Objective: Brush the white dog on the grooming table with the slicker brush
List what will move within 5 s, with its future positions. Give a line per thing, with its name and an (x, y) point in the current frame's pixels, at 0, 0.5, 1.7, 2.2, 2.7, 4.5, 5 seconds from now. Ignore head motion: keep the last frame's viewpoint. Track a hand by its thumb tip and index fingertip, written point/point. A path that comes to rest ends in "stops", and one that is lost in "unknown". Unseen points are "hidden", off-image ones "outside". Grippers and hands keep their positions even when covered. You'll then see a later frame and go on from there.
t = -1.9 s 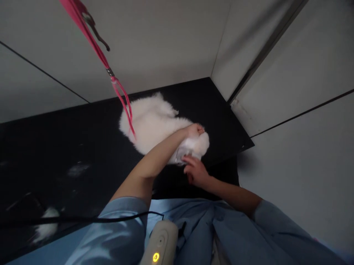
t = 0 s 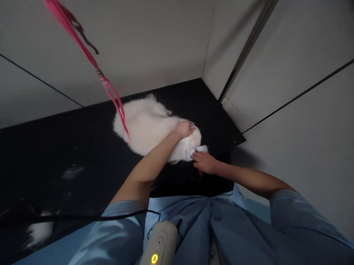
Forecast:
slicker brush with orange handle: (197, 153) (202, 160) (157, 169) (152, 180) (162, 155) (188, 144) (189, 148)
fluffy white dog: (152, 129) (152, 128) (141, 139) (145, 136) hidden hidden (145, 130)
left hand: (194, 128)/(191, 130) (193, 130)/(194, 130) (145, 116)/(143, 130) (140, 115)/(146, 125) unknown
right hand: (193, 168)/(195, 167) (204, 172)/(204, 172) (167, 183)/(166, 183) (153, 171)/(155, 172) (156, 167)/(158, 168) (193, 141)/(194, 142) (197, 137)/(198, 137)

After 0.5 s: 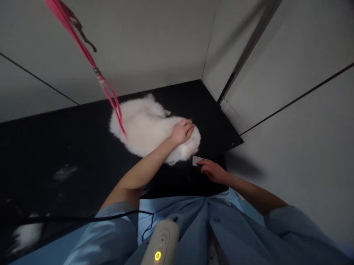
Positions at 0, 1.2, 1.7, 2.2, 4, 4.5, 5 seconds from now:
slicker brush with orange handle: (200, 162) (155, 171) (150, 182) (160, 156) (187, 146) (188, 150) (193, 139)
fluffy white dog: (150, 130) (139, 140) (143, 137) hidden hidden (144, 131) hidden
left hand: (192, 131)/(193, 132) (144, 117)/(141, 132) (138, 116)/(145, 126) unknown
right hand: (203, 173)/(202, 174) (166, 185)/(164, 185) (151, 173)/(153, 173) (154, 169)/(156, 170) (192, 142)/(193, 143) (196, 138)/(197, 138) (196, 137)/(197, 136)

